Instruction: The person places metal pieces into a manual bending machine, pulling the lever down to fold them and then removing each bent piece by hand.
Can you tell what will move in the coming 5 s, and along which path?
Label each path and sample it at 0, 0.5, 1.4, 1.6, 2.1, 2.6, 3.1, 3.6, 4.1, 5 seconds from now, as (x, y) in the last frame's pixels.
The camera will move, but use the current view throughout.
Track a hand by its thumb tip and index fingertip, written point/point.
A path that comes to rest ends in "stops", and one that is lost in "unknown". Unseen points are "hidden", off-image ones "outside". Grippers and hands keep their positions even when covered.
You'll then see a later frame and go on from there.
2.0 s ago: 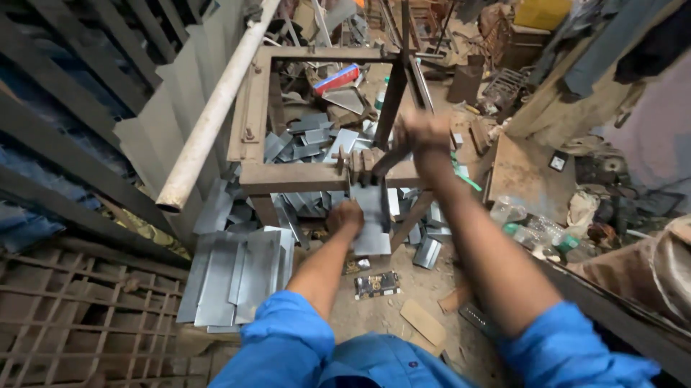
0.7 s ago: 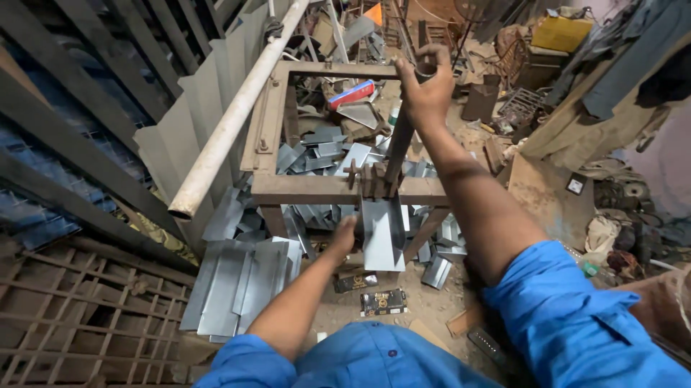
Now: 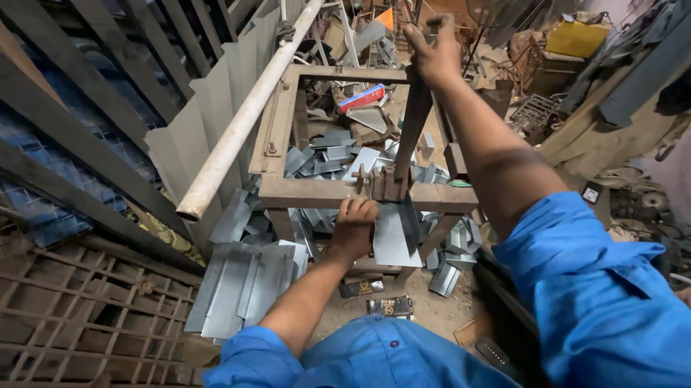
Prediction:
dark steel pipe lever: (417, 108) (416, 115) (415, 112) (415, 112) (414, 115) (415, 114) (417, 113) (415, 115) (413, 127) (412, 133)
galvanized sheet metal channel: (396, 232) (398, 233) (398, 234) (399, 233) (398, 237) (399, 241) (403, 241) (407, 260) (342, 244) (319, 294)
left hand: (373, 227)/(376, 213) (381, 230)/(383, 219) (381, 228)/(382, 215) (380, 233)/(377, 222) (383, 239)/(379, 225) (385, 244)/(381, 232) (391, 250)/(389, 232) (399, 289)/(402, 257) (330, 249)/(325, 219) (297, 284)/(322, 286)
right hand: (407, 29)/(431, 23) (409, 68)/(436, 53) (408, 64)/(434, 51) (409, 65)/(438, 45) (409, 69)/(433, 54) (411, 72)/(439, 51) (412, 68)/(436, 56) (412, 75)/(439, 55) (411, 88)/(419, 77) (416, 98)/(429, 84)

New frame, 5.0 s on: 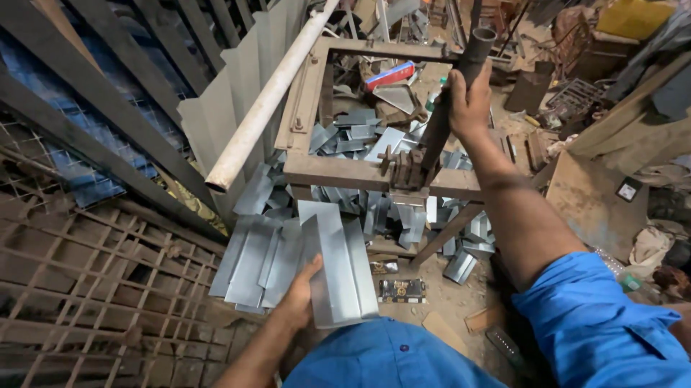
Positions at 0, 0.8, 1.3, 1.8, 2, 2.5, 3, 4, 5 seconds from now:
dark steel pipe lever: (446, 110) (445, 96) (447, 92) (448, 85) (446, 86) (446, 83) (448, 84) (452, 93) (453, 97)
galvanized sheet metal channel: (338, 266) (372, 233) (398, 238) (405, 232) (403, 232) (405, 229) (408, 215) stops
left hand: (318, 255)/(342, 260) (364, 250)/(363, 247) (385, 223)/(367, 228) (391, 216)/(389, 225) (392, 219)/(389, 229) (393, 216)/(388, 216) (395, 200)/(392, 203) (393, 196)/(390, 200) (403, 200)/(394, 198)
right hand: (454, 72)/(469, 57) (444, 54)/(478, 34) (441, 54)/(480, 27) (440, 51)/(479, 11) (441, 55)/(486, 3) (439, 52)/(483, 4) (441, 54)/(487, 7) (457, 41)/outside (453, 35)/(473, 17)

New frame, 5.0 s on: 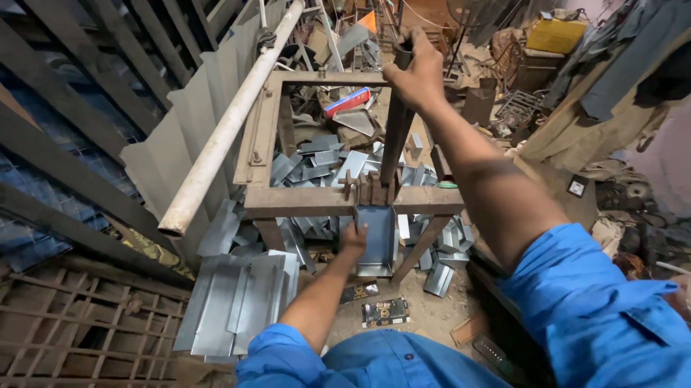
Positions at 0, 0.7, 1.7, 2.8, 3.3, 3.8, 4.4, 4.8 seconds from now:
dark steel pipe lever: (397, 121) (402, 128) (402, 215) (404, 183) (399, 167) (403, 145) (406, 140) (402, 139)
left hand: (369, 222)/(360, 221) (357, 133)/(346, 125) (413, 229)/(424, 201) (424, 173)/(426, 185) (422, 146)/(428, 158) (419, 81)/(433, 93) (424, 67)/(434, 91) (420, 62)/(429, 83)
right hand: (388, 63)/(404, 46) (397, 67)/(403, 54) (397, 228)/(409, 217) (362, 272)/(365, 253) (361, 265)/(360, 260) (368, 267)/(368, 256) stops

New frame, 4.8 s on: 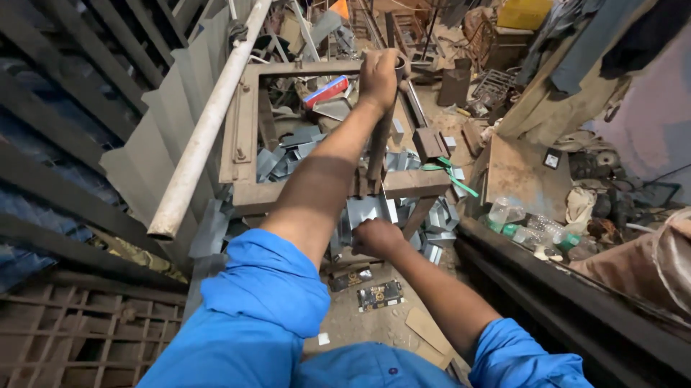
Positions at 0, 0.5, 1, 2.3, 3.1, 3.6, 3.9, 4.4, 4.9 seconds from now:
dark steel pipe lever: (382, 127) (379, 134) (379, 126) (383, 116) (387, 155) (388, 218) (386, 217) (386, 218) (377, 226)
galvanized sheet metal channel: (367, 218) (367, 229) (367, 218) (367, 221) (414, 251) (438, 330) hidden hidden hidden
left hand: (394, 49)/(405, 70) (389, 62)/(399, 78) (391, 45)/(397, 59) (388, 29)/(398, 47) (410, 132)/(415, 142) (406, 253)/(407, 249) (402, 256)/(404, 250) (402, 256)/(406, 248) (403, 260)/(394, 237)
right hand: (356, 253)/(362, 244) (355, 258)/(356, 247) (357, 247)/(347, 231) (354, 262)/(359, 247) (408, 302)/(405, 294) (437, 346)/(442, 332) outside/(475, 382) (478, 224)/(494, 193) (407, 296)/(407, 210)

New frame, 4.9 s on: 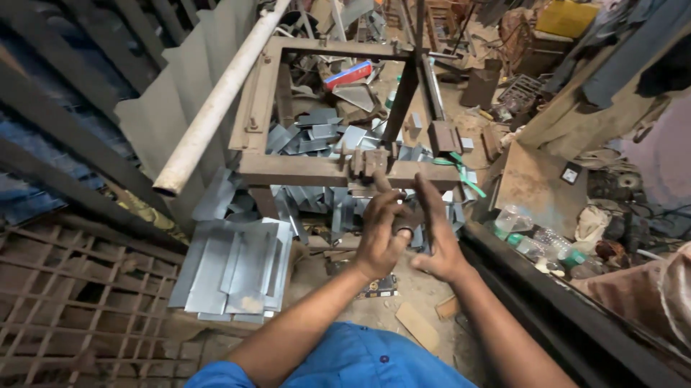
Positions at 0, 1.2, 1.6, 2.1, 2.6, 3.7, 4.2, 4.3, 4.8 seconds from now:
galvanized sheet metal channel: (250, 269) (252, 261) (251, 256) (250, 262) (244, 251) (316, 191) (317, 185) (314, 191) (322, 240)
left hand: (409, 233)/(404, 210) (238, 268)/(228, 259) (237, 266)/(226, 261) (234, 266)/(228, 273) (225, 259)/(224, 263) (304, 221)/(297, 207) (300, 193)/(298, 174) (298, 202)/(292, 186) (307, 236)/(302, 230)
right hand: (408, 264)/(421, 184) (392, 224)/(396, 235) (388, 220)/(392, 233) (382, 221)/(386, 233) (382, 219)/(387, 230) (387, 221)/(390, 230) (389, 221)/(393, 230) (387, 222)/(391, 229) (377, 225)/(388, 212)

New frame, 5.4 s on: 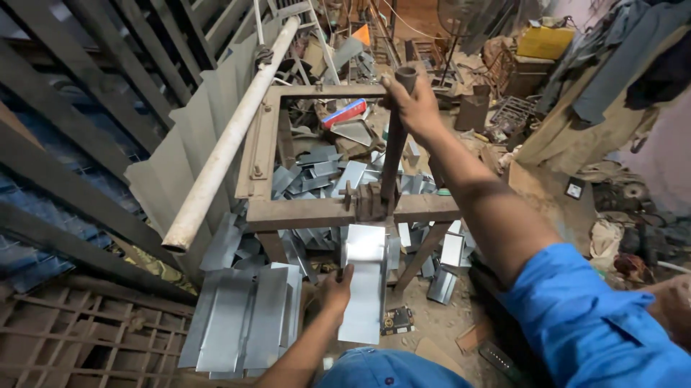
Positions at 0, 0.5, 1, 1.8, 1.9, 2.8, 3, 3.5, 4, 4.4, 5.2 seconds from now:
dark steel pipe lever: (396, 138) (396, 120) (396, 118) (389, 117) (389, 118) (390, 118) (391, 120) (391, 129) (396, 127) (397, 146) (399, 230)
galvanized sheet metal channel: (363, 283) (374, 269) (377, 264) (378, 255) (378, 254) (374, 248) (375, 247) (373, 251) stops
left hand: (351, 266)/(349, 276) (362, 254)/(361, 259) (364, 254)/(360, 258) (361, 245)/(359, 242) (362, 241)/(359, 241) (363, 239)/(359, 235) (361, 238)/(358, 232) (361, 238)/(359, 232) (378, 96)/(372, 94) (416, 72)/(423, 90) (428, 243)/(427, 237)
right hand: (386, 80)/(395, 78) (386, 74)/(389, 76) (386, 74)/(400, 51) (379, 71)/(394, 50) (379, 71)/(396, 49) (382, 72)/(397, 48) (382, 78)/(396, 56) (384, 88)/(400, 69) (387, 95)/(395, 77) (388, 119)/(388, 108) (393, 242)/(400, 224)

